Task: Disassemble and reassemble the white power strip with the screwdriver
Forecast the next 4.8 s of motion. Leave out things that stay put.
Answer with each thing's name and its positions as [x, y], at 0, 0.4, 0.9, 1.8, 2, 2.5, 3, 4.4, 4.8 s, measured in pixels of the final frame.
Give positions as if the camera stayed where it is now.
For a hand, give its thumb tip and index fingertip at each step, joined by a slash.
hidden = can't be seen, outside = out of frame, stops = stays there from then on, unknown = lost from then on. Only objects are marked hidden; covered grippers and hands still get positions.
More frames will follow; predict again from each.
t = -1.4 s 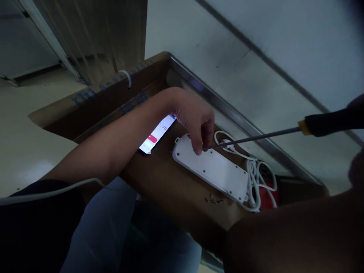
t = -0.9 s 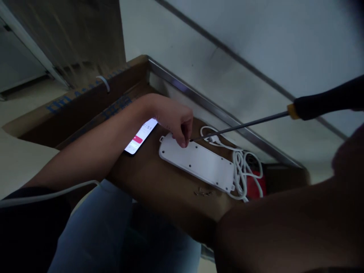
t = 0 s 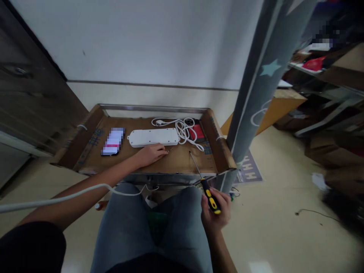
black and yellow screwdriver: [205, 187] [190, 161] [191, 157] stops
white power strip back cover: [154, 136] [154, 136] [156, 138] [152, 137] [151, 133] [151, 128] [152, 130] [153, 126] [154, 125]
left hand: [164, 155]/[166, 156] [161, 153]/[163, 148] [140, 149]/[141, 127] [140, 149]/[136, 132] [139, 143]/[136, 130] [138, 126]/[137, 127] [141, 122]/[140, 129] [142, 151]/[139, 136] [144, 153]/[140, 138]
right hand: [204, 195]/[210, 192] [188, 169]/[192, 163] [170, 146]/[171, 131] [165, 143]/[160, 127] [164, 138]/[161, 125] [163, 126]/[165, 118] [165, 121]/[167, 121] [169, 119]/[170, 122] [170, 120]/[170, 119]

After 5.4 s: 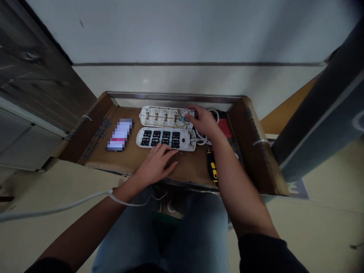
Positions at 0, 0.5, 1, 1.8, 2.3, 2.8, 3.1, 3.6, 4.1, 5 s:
black and yellow screwdriver: [210, 159] [210, 159] [210, 159] [207, 155] [234, 206] [219, 143] [218, 140] [216, 141] [213, 141] [210, 141]
left hand: [175, 162]/[177, 152] [177, 161]/[180, 153] [152, 156]/[154, 153] [152, 169]/[146, 164] [151, 169]/[147, 162] [148, 165]/[145, 158] stops
right hand: [185, 115]/[187, 109] [184, 116]/[185, 109] [204, 115]/[205, 112] [201, 171]/[216, 168] [240, 222]/[237, 220] [230, 142]/[221, 140] [233, 141]/[222, 140] [232, 142]/[220, 140] [229, 142]/[221, 140] [219, 141]/[213, 139]

